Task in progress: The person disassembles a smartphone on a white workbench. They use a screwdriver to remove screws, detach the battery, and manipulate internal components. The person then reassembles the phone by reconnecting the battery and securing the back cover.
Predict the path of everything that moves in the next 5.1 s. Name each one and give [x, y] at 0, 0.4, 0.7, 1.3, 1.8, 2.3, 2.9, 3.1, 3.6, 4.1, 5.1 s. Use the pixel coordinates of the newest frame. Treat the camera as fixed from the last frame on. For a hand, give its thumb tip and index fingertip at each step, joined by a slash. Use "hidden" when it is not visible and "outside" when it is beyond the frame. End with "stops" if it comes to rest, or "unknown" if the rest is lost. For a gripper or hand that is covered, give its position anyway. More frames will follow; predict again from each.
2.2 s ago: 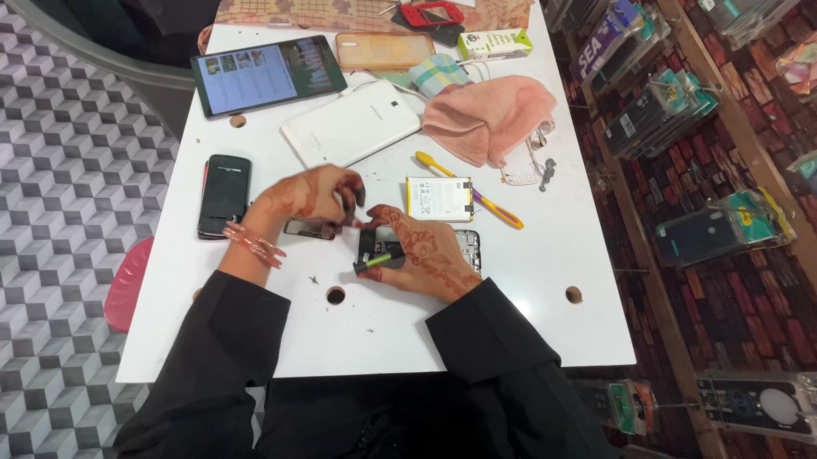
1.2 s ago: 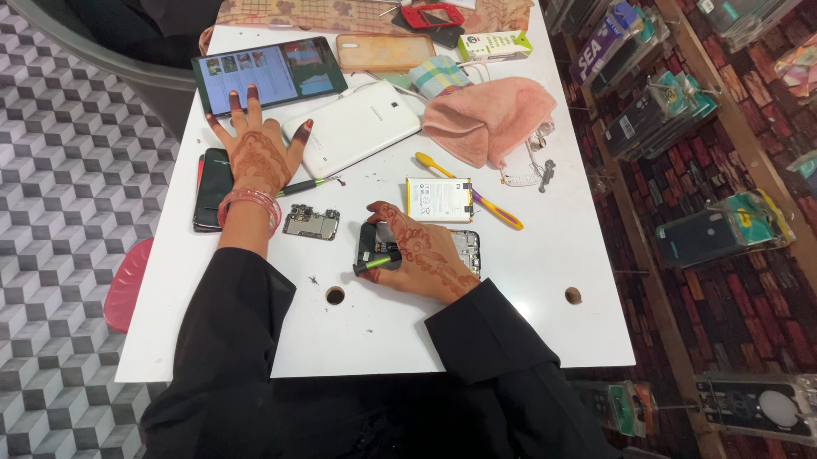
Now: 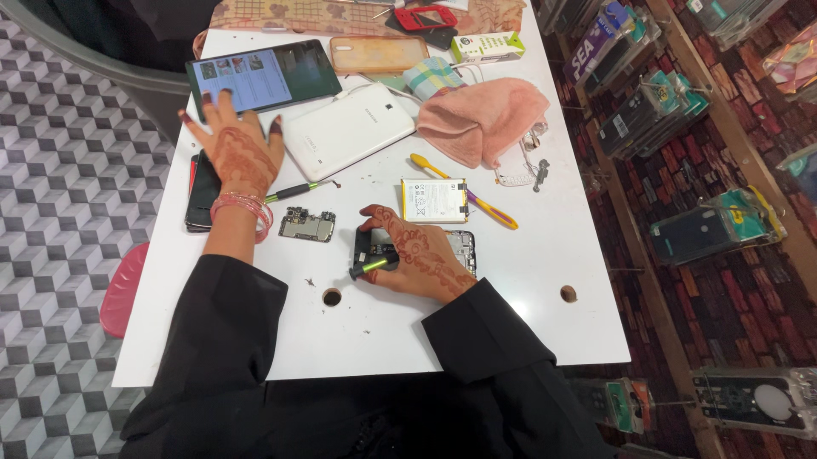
white phone battery with yellow edge: [434, 200] [434, 200] [434, 200] [434, 200] [433, 203] [425, 210] [417, 242] [412, 249] [410, 249] [408, 256] [407, 257]
green and black precision screwdriver: [384, 261] [386, 265] [410, 226] [497, 192] hidden hidden hidden [485, 222] stops
left hand: [278, 122]/[249, 122] [251, 144]/[231, 134] [312, 146]/[297, 133] [368, 262]/[376, 217] [368, 266]/[382, 224] [365, 261]/[378, 239] [361, 268]/[372, 233] [361, 268]/[373, 228] [358, 264]/[369, 227] [365, 264]/[370, 231] [340, 164]/[330, 162]
right hand: [362, 278]/[365, 214] [360, 284]/[363, 215] [390, 224]/[409, 199] [494, 198]/[499, 188] [430, 214]/[438, 178] [443, 216]/[433, 192] [429, 214]/[432, 200] [429, 221]/[421, 207] [415, 229]/[415, 209] [405, 214]/[401, 207] [452, 192]/[451, 183]

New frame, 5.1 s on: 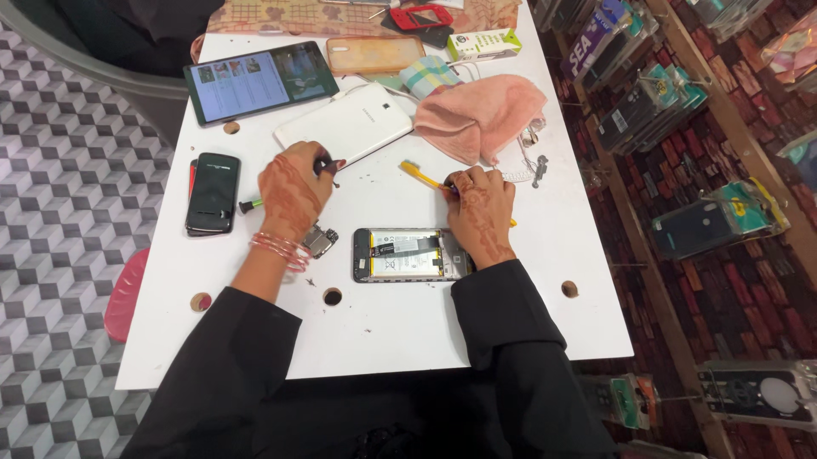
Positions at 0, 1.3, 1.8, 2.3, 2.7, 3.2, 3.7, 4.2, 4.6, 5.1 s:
opened smartphone chassis: [412, 255] [412, 255] [412, 255] [412, 255] [409, 262] [344, 245] stops
white phone battery with yellow edge: [405, 255] [405, 255] [405, 255] [405, 255] [404, 262] [338, 246] [332, 251] stops
phone motherboard: [317, 240] [341, 212] [391, 195] [423, 185] [449, 183] [421, 212] [397, 236] [392, 239] stops
left hand: [337, 165]/[327, 163] [330, 206]/[335, 192] [387, 200]/[380, 185] [410, 231]/[394, 171] [397, 300]/[408, 224] [330, 277]/[337, 215] [364, 267]/[361, 222] [367, 256]/[367, 220] stops
right hand: [450, 190]/[448, 181] [428, 195]/[448, 171] [393, 230]/[409, 186] [422, 193]/[436, 180] [439, 188]/[469, 159] [423, 194]/[429, 187] [397, 231]/[398, 209] [398, 271]/[390, 214] [395, 276]/[389, 225] [397, 277]/[387, 225]

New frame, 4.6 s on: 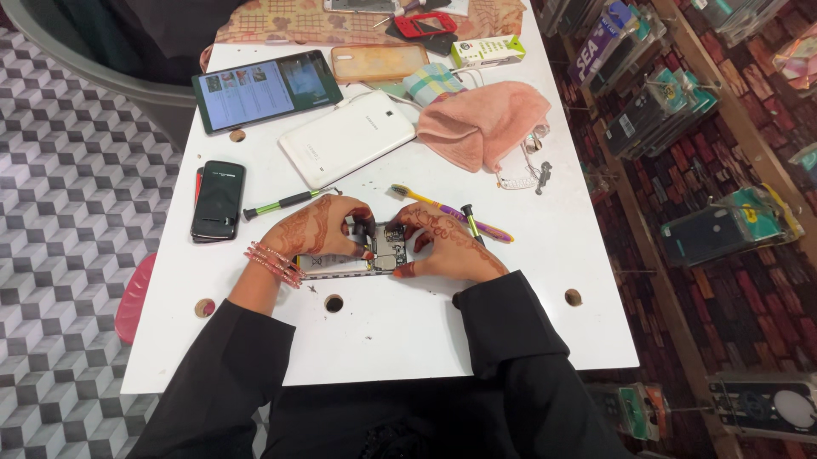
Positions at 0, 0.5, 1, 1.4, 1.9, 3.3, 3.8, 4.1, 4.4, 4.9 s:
opened smartphone chassis: [347, 251] [347, 252] [348, 251] [348, 252] [346, 252] [382, 274] [392, 272] [391, 271] [393, 268] [394, 264]
white phone battery with yellow edge: [334, 259] [335, 259] [337, 260] [338, 260] [336, 261] [385, 283] [406, 282] [405, 281] [406, 276] [405, 273]
phone motherboard: [389, 247] [389, 248] [390, 248] [389, 248] [383, 248] [376, 230] [363, 254] stops
left hand: [368, 261]/[366, 223] [368, 259]/[366, 224] [366, 258]/[358, 235] [363, 256]/[358, 235] [359, 255]/[355, 229] [342, 305]/[349, 270] [351, 269]/[366, 218] [342, 284]/[366, 230] [345, 286]/[353, 228] [348, 285]/[345, 223]
right hand: [396, 280]/[391, 229] [397, 282]/[388, 230] [391, 285]/[382, 257] [379, 282]/[378, 260] [370, 280]/[375, 261] [399, 246]/[405, 230] [393, 270]/[396, 239] [391, 281]/[391, 255] [397, 265]/[395, 250] [389, 283]/[388, 257]

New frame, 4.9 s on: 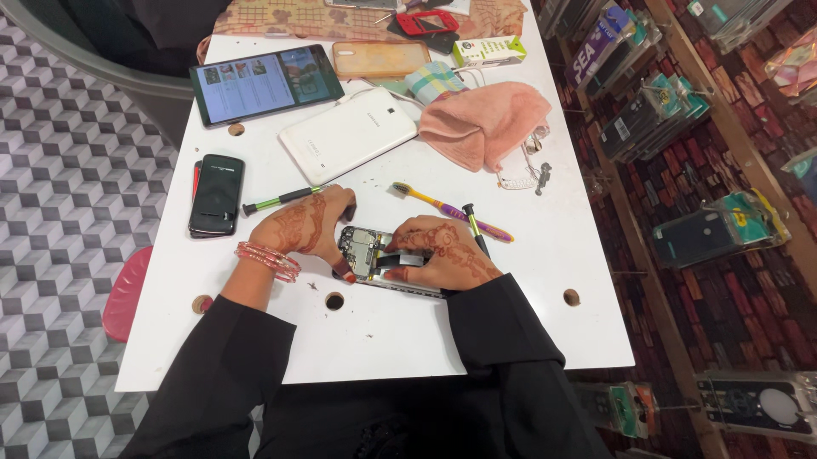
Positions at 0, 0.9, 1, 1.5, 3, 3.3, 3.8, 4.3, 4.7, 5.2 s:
left hand: [348, 281]/[346, 219] [356, 260]/[340, 233] [346, 266]/[340, 235] [341, 254]/[337, 232] [342, 251]/[333, 222] [345, 254]/[331, 224] [348, 257]/[344, 217] [345, 255]/[342, 191] [336, 251]/[337, 191] [343, 250]/[355, 215]
right hand: [391, 280]/[390, 254] [395, 245]/[392, 233] [396, 244]/[392, 233] [399, 245]/[395, 234] [399, 249]/[394, 234] [400, 249]/[386, 227] [396, 264]/[387, 245] [393, 262]/[387, 247] [393, 260]/[385, 246] [392, 264]/[383, 252]

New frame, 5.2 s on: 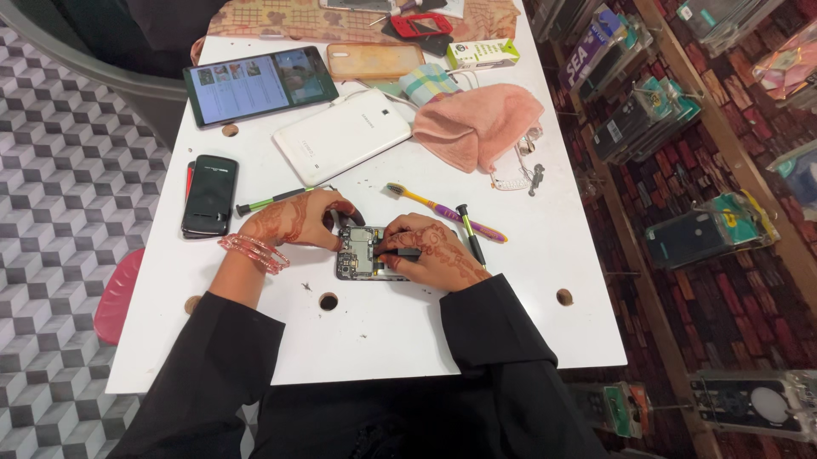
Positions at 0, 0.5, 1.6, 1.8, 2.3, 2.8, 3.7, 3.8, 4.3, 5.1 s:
left hand: [339, 250]/[351, 216] [356, 258]/[353, 219] [362, 249]/[355, 217] [362, 249]/[354, 215] [362, 248]/[354, 217] [364, 249]/[356, 220] [363, 247]/[356, 223] [363, 247]/[356, 222] [365, 249]/[355, 222] [370, 243]/[357, 223]

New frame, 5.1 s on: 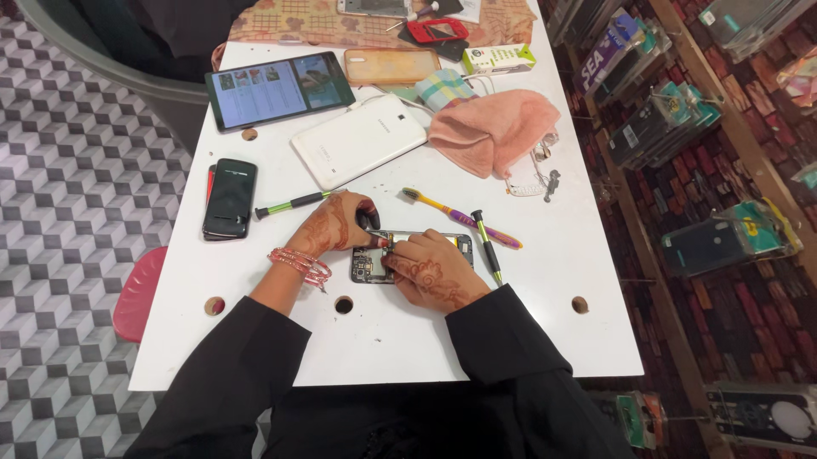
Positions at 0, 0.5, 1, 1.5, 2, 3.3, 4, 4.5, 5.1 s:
green and black precision screwdriver: [489, 246] [489, 246] [499, 220] [508, 198] hidden [445, 227] [461, 215] [505, 215] [495, 237]
yellow and purple toothbrush: [462, 218] [462, 218] [482, 209] [489, 204] stops
left hand: [383, 247]/[370, 227] [390, 236]/[368, 224] [362, 185]/[354, 177] [367, 187]/[378, 183] [366, 188]/[377, 183] [414, 216]/[418, 214] [429, 215]/[434, 220] [432, 294]/[442, 234] [427, 298]/[442, 245]
right hand: [398, 275]/[386, 266] [399, 271]/[389, 258] [475, 203]/[478, 189] [503, 203]/[501, 202] [463, 229]/[438, 202] [439, 226]/[428, 214] [464, 211]/[454, 202] [495, 206]/[486, 195] [481, 238]/[462, 227]

